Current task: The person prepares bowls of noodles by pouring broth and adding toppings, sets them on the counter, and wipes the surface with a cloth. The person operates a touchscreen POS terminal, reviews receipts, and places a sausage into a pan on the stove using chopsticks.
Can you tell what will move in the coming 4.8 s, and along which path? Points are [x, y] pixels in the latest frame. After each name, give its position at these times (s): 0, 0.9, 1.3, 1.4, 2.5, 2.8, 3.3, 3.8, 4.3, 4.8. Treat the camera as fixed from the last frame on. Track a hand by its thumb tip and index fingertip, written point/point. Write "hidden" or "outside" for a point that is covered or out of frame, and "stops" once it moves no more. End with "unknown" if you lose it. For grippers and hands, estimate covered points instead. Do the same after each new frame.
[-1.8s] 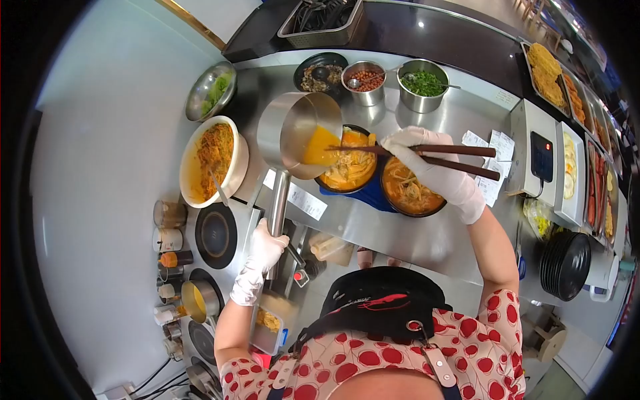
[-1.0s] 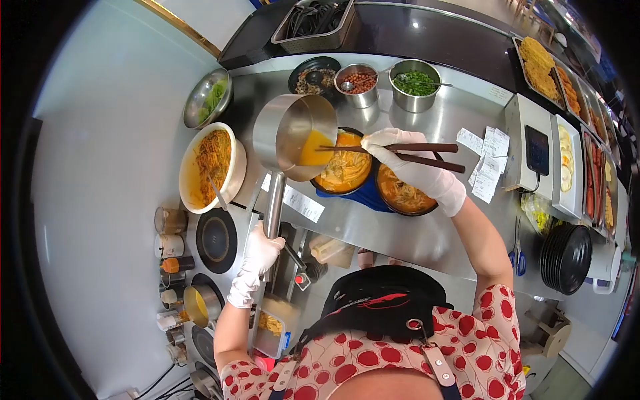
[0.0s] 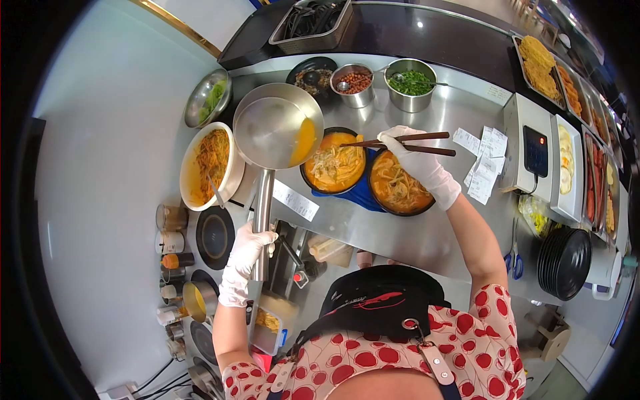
steel saucepan with long handle: [278, 127] [269, 159] [189, 254] [180, 296] [202, 348] stops
pair of long brown chopsticks: [397, 143] [424, 150] [383, 139] [381, 154] [329, 227] [333, 209] [345, 187] [373, 191] [371, 176] [358, 176]
left hand: [273, 236]/[271, 229] [267, 263]/[275, 257] [221, 346]/[224, 337] [213, 368]/[215, 359] [218, 357]/[222, 357] [221, 355]/[225, 353] [226, 353]/[230, 351] [233, 356]/[236, 353] [236, 361]/[238, 357] [241, 362]/[242, 358]
right hand: [384, 140]/[382, 140] [428, 141]/[420, 138] [438, 136]/[429, 130] [426, 156]/[417, 144] [314, 232]/[319, 227] [315, 216]/[321, 208] [324, 193]/[328, 187] [360, 194]/[360, 190] [349, 177]/[350, 174] [338, 180]/[337, 178]

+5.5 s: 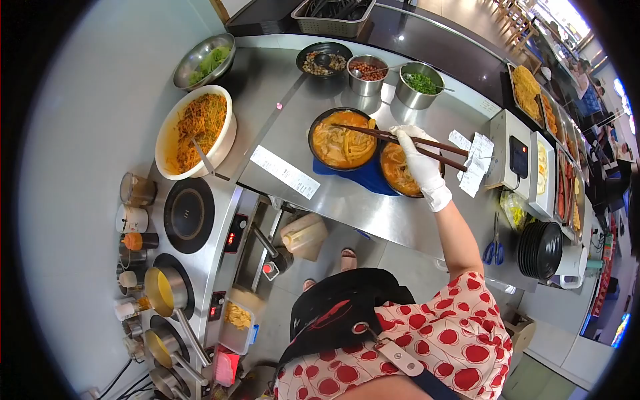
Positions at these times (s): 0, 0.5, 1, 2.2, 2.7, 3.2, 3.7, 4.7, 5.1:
pair of long brown chopsticks: [401, 140] [417, 157] [198, 256] [172, 300] hidden hidden hidden hidden hidden
steel pot of chopped scallions: [419, 85] [419, 85] [419, 85] [419, 85] [419, 85] [420, 85] [418, 100] [413, 109] [407, 105]
small metal scallion spoon: [438, 87] [438, 87] [438, 87] [438, 87] [436, 76] [432, 79] [425, 102] [427, 104] [437, 143]
left hand: [218, 362]/[217, 358] [235, 376]/[234, 372] [251, 390]/[256, 392] [242, 322]/[239, 324] [397, 90]/[395, 87] [406, 86]/[403, 84] [400, 98]/[395, 95] [394, 103]/[390, 100] [388, 102]/[385, 99]
right hand: [397, 134]/[395, 134] [420, 153]/[413, 152] [196, 274]/[191, 270] [350, 204]/[352, 196] [449, 77]/[445, 80] [438, 87]/[437, 84] [439, 104]/[433, 106] [449, 109]/[441, 109] [453, 150]/[449, 147]

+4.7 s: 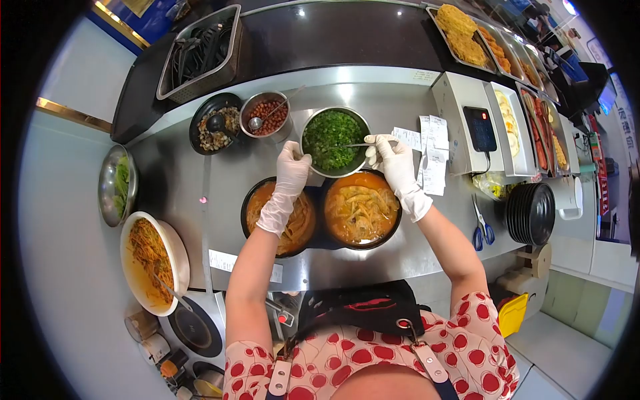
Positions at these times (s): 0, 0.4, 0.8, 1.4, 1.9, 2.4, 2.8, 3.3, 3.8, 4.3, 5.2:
steel pot of chopped scallions: [335, 142] [326, 141] [330, 144] [318, 140] [303, 145] [299, 150] [310, 146] [314, 145] [315, 146] [312, 151] [301, 145]
small metal scallion spoon: [347, 146] [377, 206] [337, 148] [334, 146] [311, 160] [276, 217] [314, 162] [325, 148] [353, 200] [322, 160] [306, 155]
left hand: [309, 155]/[303, 155] [302, 156]/[296, 155] [303, 158]/[297, 158] [290, 152]/[286, 150] [277, 153]/[271, 151] [274, 155]/[268, 154] [285, 153]/[281, 150] [290, 150]/[285, 147] [289, 152]/[285, 149] [288, 156]/[283, 153] [284, 151]/[277, 149]
right hand: [378, 137]/[367, 142] [399, 208]/[393, 204] [358, 168]/[353, 158] [363, 135]/[352, 139] [349, 146]/[339, 151] [307, 222]/[297, 213] [330, 153]/[324, 155] [358, 138]/[348, 142] [382, 221]/[375, 213] [339, 152]/[332, 153] [339, 176]/[335, 174]

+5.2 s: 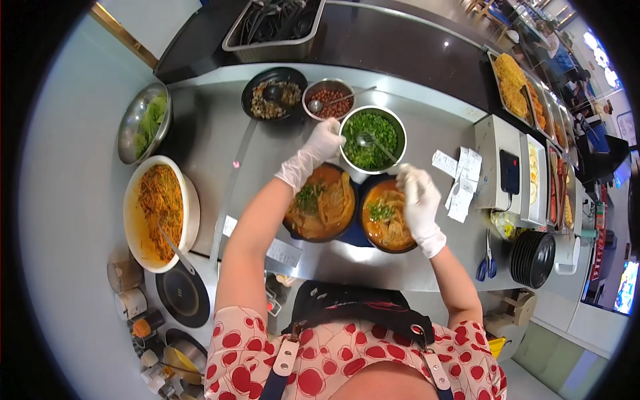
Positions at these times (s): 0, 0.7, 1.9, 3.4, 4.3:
steel pot of chopped scallions: [372, 139] [393, 131] stops
small metal scallion spoon: [380, 148] hidden [419, 143] stops
steel pot of peanuts: [328, 100] [328, 99] [322, 131] [325, 132] [331, 129]
small metal peanut ladle: [335, 100] [333, 96] [341, 128] [345, 136] [348, 129]
left hand: [345, 140]/[340, 136] [316, 112]/[312, 117] [297, 138]/[296, 141] [304, 143]/[300, 136] [304, 137]/[303, 134]
right hand: [405, 176]/[400, 173] [360, 84]/[364, 85] [368, 115]/[360, 122] [374, 127]/[366, 132] [368, 127]/[378, 115]

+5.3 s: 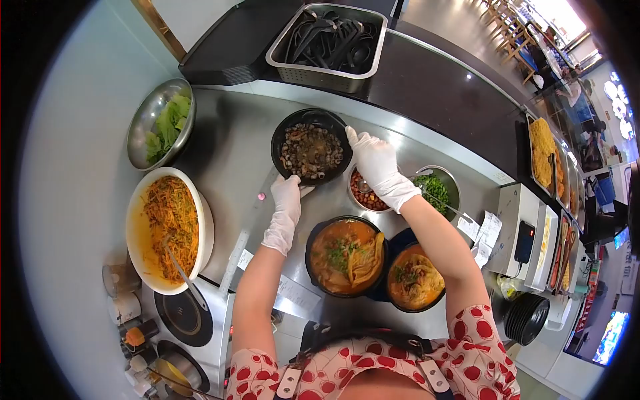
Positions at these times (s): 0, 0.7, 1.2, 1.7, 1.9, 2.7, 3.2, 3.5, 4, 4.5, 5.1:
black bowl of chopped brown topping: [312, 147] [305, 166] [297, 174] [299, 180] [309, 182] [312, 174] [314, 175] [315, 175] [314, 177] [309, 174] [306, 164]
black plastic ladle: [343, 135] [328, 168] [350, 200] [361, 200] [338, 182] [334, 181] [342, 178] [349, 176] [349, 175] [407, 215] [425, 213]
left hand: [298, 178]/[298, 167] [291, 197]/[291, 186] [284, 202]/[282, 192] [286, 211]/[285, 202] [291, 214]/[292, 204] [292, 206]/[294, 195] [294, 209]/[296, 197] [295, 209]/[298, 198] [295, 212]/[297, 202] [291, 206]/[290, 197] [290, 197]/[292, 188]
right hand: [362, 144]/[356, 131] [349, 180]/[347, 176] [389, 222]/[382, 214] [398, 246]/[393, 225] [371, 218]/[365, 200] [355, 200]/[354, 193] [365, 203]/[366, 191] [371, 204]/[372, 192] [377, 204]/[377, 194] [443, 257]/[439, 245] [447, 267]/[451, 251]

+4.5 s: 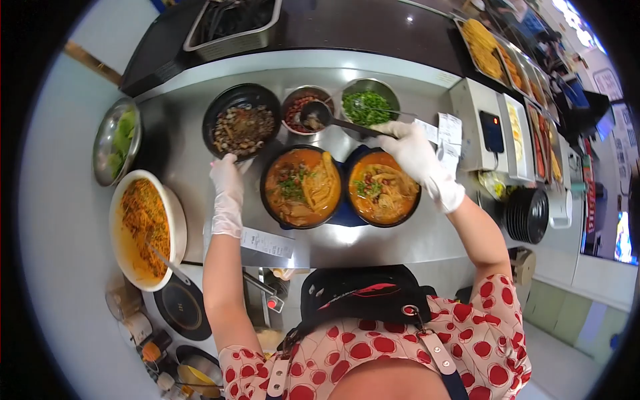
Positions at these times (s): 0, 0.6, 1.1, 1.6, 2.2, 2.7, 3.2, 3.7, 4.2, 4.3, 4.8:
black bowl of noodle soup: [301, 187] [301, 187] [301, 187] [301, 187] [301, 187] [301, 187] [301, 187] [301, 187] [301, 187] [300, 188] [306, 159]
black plastic ladle: [337, 121] [353, 112] [257, 120] stops
black serving tray: [158, 50] [158, 50] [158, 50] [163, 35] [178, 9] outside [382, 19] [371, 25] stops
left hand: [233, 155]/[232, 149] [231, 148]/[231, 142] [200, 117]/[199, 117] [179, 48]/[177, 50] [164, 30]/[163, 29] outside [338, 40]/[338, 36] [242, 175]/[241, 167] [257, 210]/[270, 199] [257, 209]/[270, 198] [235, 162]/[267, 160]
right hand: [381, 142]/[374, 133] [389, 149]/[385, 131] [275, 96]/[279, 85] [365, 88]/[364, 83] [442, 122]/[442, 121] [488, 157]/[487, 154] [490, 195]/[490, 193] [409, 170]/[398, 163] [330, 156]/[322, 157] [332, 157]/[323, 157] [359, 125]/[345, 127]

